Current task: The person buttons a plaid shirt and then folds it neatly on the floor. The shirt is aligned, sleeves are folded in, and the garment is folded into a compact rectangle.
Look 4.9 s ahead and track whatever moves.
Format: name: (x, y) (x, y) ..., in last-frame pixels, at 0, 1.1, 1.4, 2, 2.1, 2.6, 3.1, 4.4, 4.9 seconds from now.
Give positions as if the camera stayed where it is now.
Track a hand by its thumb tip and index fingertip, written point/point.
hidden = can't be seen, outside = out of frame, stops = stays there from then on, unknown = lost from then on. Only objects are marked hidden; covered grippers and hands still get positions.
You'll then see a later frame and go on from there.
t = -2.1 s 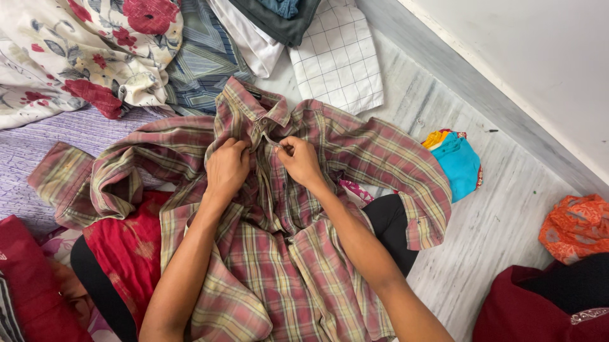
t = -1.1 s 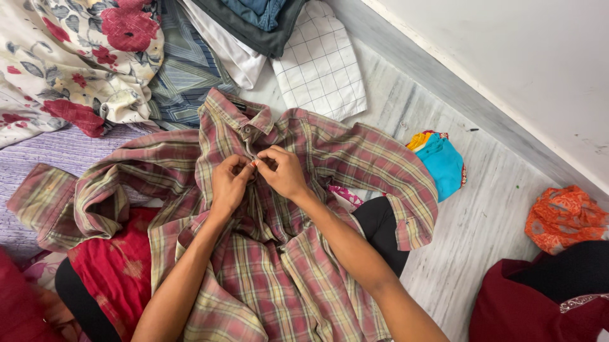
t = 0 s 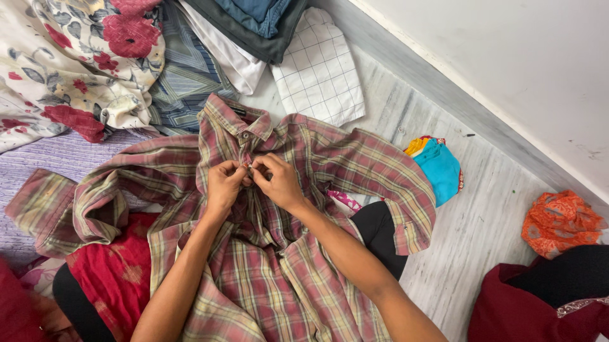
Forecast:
red and tan plaid shirt: (264, 233) (263, 228) (262, 226) (263, 227) (264, 228) (264, 228) (258, 227) (255, 260) (258, 257)
left hand: (245, 165)/(248, 169) (239, 187)/(237, 180) (248, 187)/(240, 180) (253, 178)/(251, 181) (253, 179)/(251, 182) (252, 177)/(250, 179) (254, 174)/(250, 175) (239, 184)/(243, 187) (246, 188)/(249, 192)
right hand: (253, 170)/(255, 164) (262, 193)/(272, 185) (257, 189)/(269, 186) (259, 181)/(264, 178) (260, 180)/(265, 177) (260, 176)/(266, 173) (260, 173)/(259, 170) (250, 202)/(253, 197) (255, 190)/(255, 190)

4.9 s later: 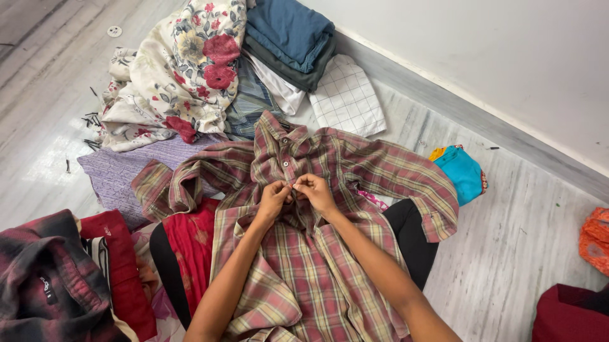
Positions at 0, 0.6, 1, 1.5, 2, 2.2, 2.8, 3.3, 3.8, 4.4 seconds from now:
red and tan plaid shirt: (293, 228) (299, 199) (302, 198) (299, 187) (299, 156) (299, 156) (302, 195) (297, 188) (300, 180) (301, 180)
left hand: (291, 184)/(293, 189) (246, 133)/(236, 123) (221, 136)/(214, 128) (136, 110)/(129, 107) (218, 126)/(208, 110) (272, 249)/(264, 232) (253, 292)/(254, 283) (303, 198)/(300, 196) (277, 205)/(273, 196) (277, 196)/(272, 190)
right hand: (297, 183)/(297, 184) (331, 127)/(329, 121) (333, 132)/(340, 117) (354, 102)/(357, 101) (344, 118)/(348, 97) (343, 211)/(341, 194) (343, 329)/(329, 299) (308, 234)/(310, 219) (331, 242)/(325, 229) (309, 197)/(319, 184)

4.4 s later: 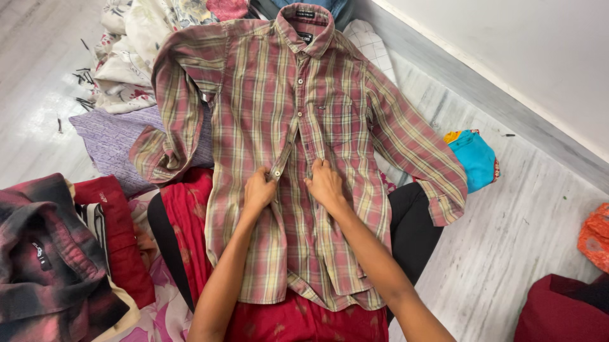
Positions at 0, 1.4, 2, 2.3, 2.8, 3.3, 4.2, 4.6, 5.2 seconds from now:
red and tan plaid shirt: (298, 161) (296, 154) (295, 154) (295, 153) (292, 148) (291, 151) (291, 150) (295, 157) (294, 165)
left hand: (272, 178)/(267, 171) (291, 174)/(286, 179) (291, 175)/(285, 179) (290, 174)/(288, 183) (291, 175)/(288, 179) (290, 175)/(288, 179) (290, 205)/(281, 206) (289, 203)/(283, 207) (290, 202)/(290, 206)
right hand: (306, 179)/(317, 167) (296, 177)/(298, 176) (300, 175)/(298, 176) (294, 177)/(295, 177) (295, 181)/(297, 173) (298, 178)/(296, 178) (299, 209)/(309, 204) (302, 211)/(311, 206) (306, 204)/(305, 190)

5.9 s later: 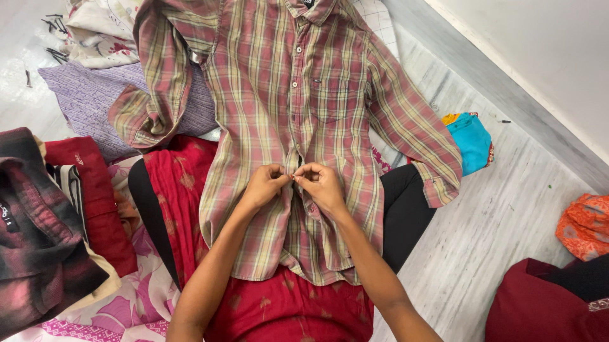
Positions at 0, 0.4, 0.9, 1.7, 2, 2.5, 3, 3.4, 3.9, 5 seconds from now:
red and tan plaid shirt: (294, 131) (294, 131) (293, 130) (294, 129) (293, 130) (290, 132) (294, 142) (300, 147) (299, 142) (295, 142)
left hand: (290, 177)/(288, 180) (291, 176)/(288, 181) (291, 177)/(285, 179) (288, 178)/(287, 182) (289, 177)/(288, 184) (290, 208)/(276, 210) (251, 239)/(262, 222) (293, 233)/(293, 227) (294, 220)/(284, 214) (302, 221)/(301, 218)
right hand: (297, 178)/(297, 174) (299, 178)/(301, 171) (304, 173)/(304, 159) (293, 183)/(299, 155) (295, 179)/(301, 159) (315, 197)/(316, 187) (362, 244)/(357, 238) (335, 216)/(341, 208) (325, 213)/(327, 207) (314, 220)/(309, 216)

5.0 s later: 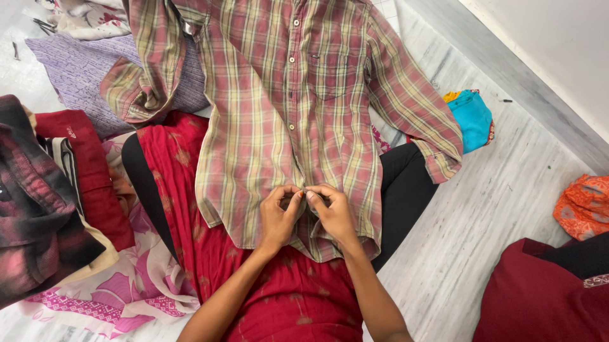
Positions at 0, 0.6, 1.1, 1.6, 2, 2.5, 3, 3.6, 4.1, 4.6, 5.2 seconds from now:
red and tan plaid shirt: (291, 112) (290, 115) (289, 114) (291, 116) (291, 115) (287, 110) (297, 122) (297, 138) (296, 135) (286, 135) (308, 134)
left hand: (298, 194)/(297, 191) (295, 194)/(297, 192) (295, 194)/(293, 191) (205, 224)/(209, 209) (209, 201)/(198, 193) (141, 225)/(137, 217) (217, 233)/(191, 213) (150, 265)/(151, 249) (324, 94)/(326, 89) (378, 67)/(388, 51) outside
right hand: (311, 192)/(306, 189) (302, 195)/(305, 189) (304, 192)/(303, 191) (357, 228)/(358, 219) (390, 224)/(390, 214) (424, 240)/(427, 235) (410, 238)/(418, 230) (419, 271)/(409, 256) (390, 246)/(408, 234) (372, 255)/(394, 248) (486, 253)/(492, 254)

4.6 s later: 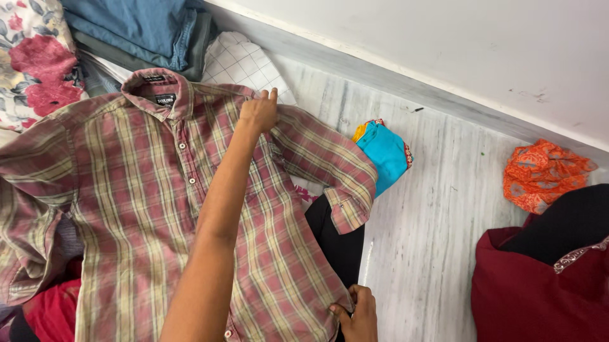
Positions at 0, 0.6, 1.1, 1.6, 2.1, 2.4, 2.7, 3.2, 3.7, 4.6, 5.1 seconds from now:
red and tan plaid shirt: (195, 223) (173, 274) (88, 205) outside (140, 175) (120, 185) (117, 188) (122, 159) (114, 165) (126, 157) (129, 157)
left hand: (269, 111)/(274, 91) outside outside outside outside outside (2, 332)/outside outside (10, 230)/outside (18, 225)/(8, 233) (20, 254)/(28, 264)
right hand: (331, 307)/(350, 289) (422, 292)/(427, 293) (525, 136)/(522, 115) outside (348, 179)/(342, 173) (339, 192)/(338, 184) (330, 179)/(327, 173) (306, 143)/(310, 142) (173, 232)/(169, 203) (275, 154)/(305, 146) (277, 153)/(308, 145)

